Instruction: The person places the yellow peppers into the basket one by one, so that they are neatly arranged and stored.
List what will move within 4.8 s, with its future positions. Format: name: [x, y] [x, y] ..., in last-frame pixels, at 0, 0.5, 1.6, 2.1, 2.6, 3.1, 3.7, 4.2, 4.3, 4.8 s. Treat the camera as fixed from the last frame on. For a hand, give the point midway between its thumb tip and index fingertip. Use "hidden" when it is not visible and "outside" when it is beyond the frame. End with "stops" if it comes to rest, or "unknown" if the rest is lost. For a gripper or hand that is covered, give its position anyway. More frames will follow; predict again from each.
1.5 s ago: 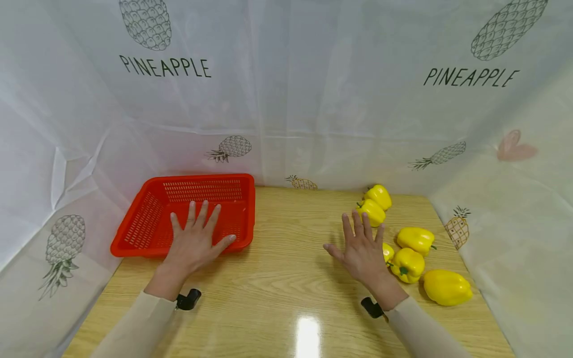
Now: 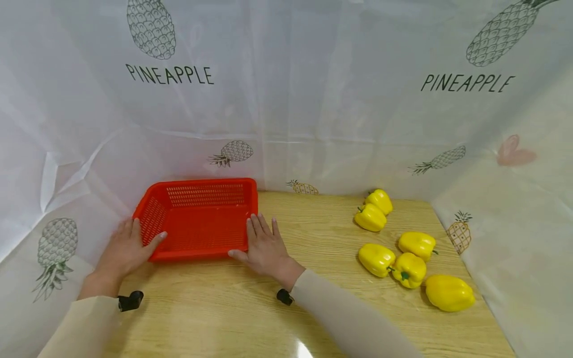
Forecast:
red plastic basket: [197, 220] [217, 221] [279, 236] stops
left hand: [144, 228] [169, 233] [223, 250] [228, 253] unknown
right hand: [238, 237] [260, 240] [332, 269] [331, 266] [330, 265] [368, 250] [377, 258] [375, 254] [375, 252] [380, 254]

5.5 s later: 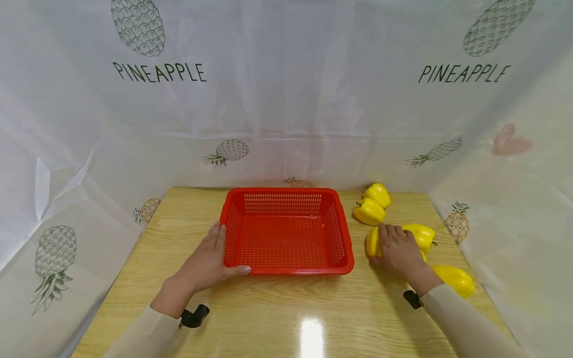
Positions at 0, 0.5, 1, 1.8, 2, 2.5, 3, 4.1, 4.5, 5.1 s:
yellow bell pepper: [375, 243] [375, 235] [365, 224] [337, 202] [313, 199] [271, 209] [260, 217] [252, 220] stops
right hand: [381, 247] [381, 239] [372, 226] [341, 203] [317, 201] [273, 211] [260, 216] [252, 221] [251, 222] [257, 216]

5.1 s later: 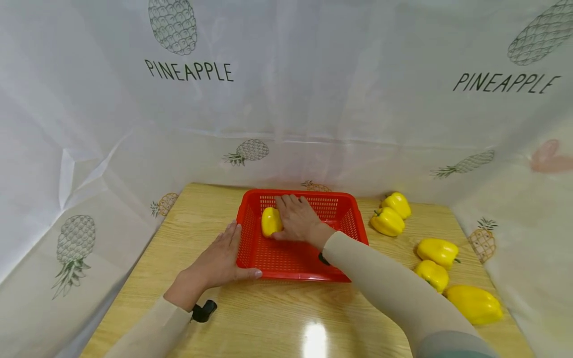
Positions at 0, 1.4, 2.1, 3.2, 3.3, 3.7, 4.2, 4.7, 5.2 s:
right hand: [274, 218] [380, 199] [387, 217] [389, 230] [388, 229] [388, 228] [387, 229] [388, 226] [387, 222]

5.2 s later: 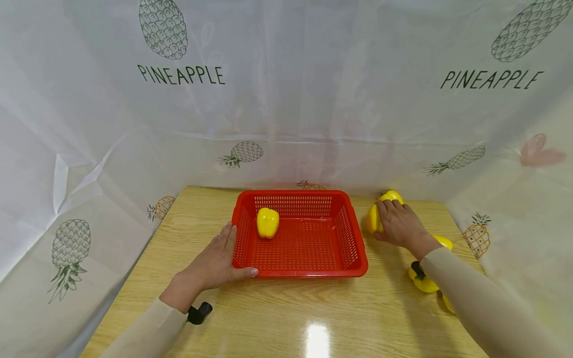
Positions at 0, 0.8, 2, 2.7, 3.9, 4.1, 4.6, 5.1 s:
yellow bell pepper: [374, 218] [359, 199] [300, 209] [292, 221] stops
right hand: [381, 219] [365, 202] [302, 211] [293, 222] [291, 225] [290, 225] [293, 221] [314, 213]

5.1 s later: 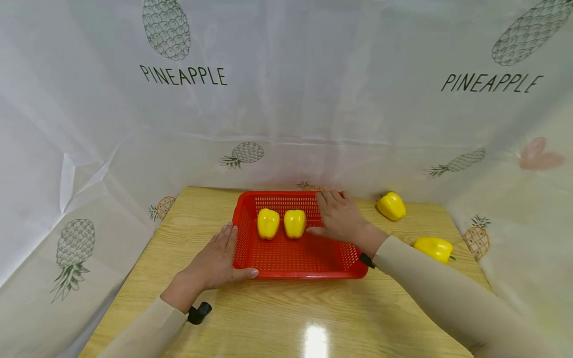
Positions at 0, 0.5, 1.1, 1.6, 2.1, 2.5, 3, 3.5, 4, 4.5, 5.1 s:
yellow bell pepper: [425, 273] [425, 273] [425, 273] [424, 277] [417, 270] [405, 256] [397, 248] [400, 251] [400, 252] [398, 251] [395, 240]
right hand: [315, 214] [371, 215] [407, 256] [428, 281] [425, 277] [406, 260] [402, 254] [408, 255] [408, 255] [404, 255] [401, 243]

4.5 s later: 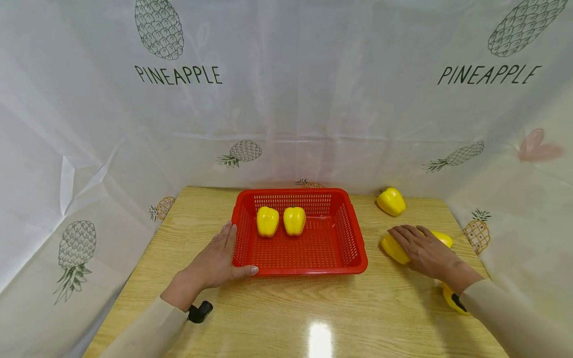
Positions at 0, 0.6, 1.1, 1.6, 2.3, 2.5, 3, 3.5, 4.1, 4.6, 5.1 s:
yellow bell pepper: [396, 247] [393, 236] [382, 221] [374, 213] [338, 206] [332, 208] [322, 216] [319, 220] stops
right hand: [403, 250] [400, 239] [387, 224] [379, 215] [342, 208] [335, 209] [325, 217] [321, 221] stops

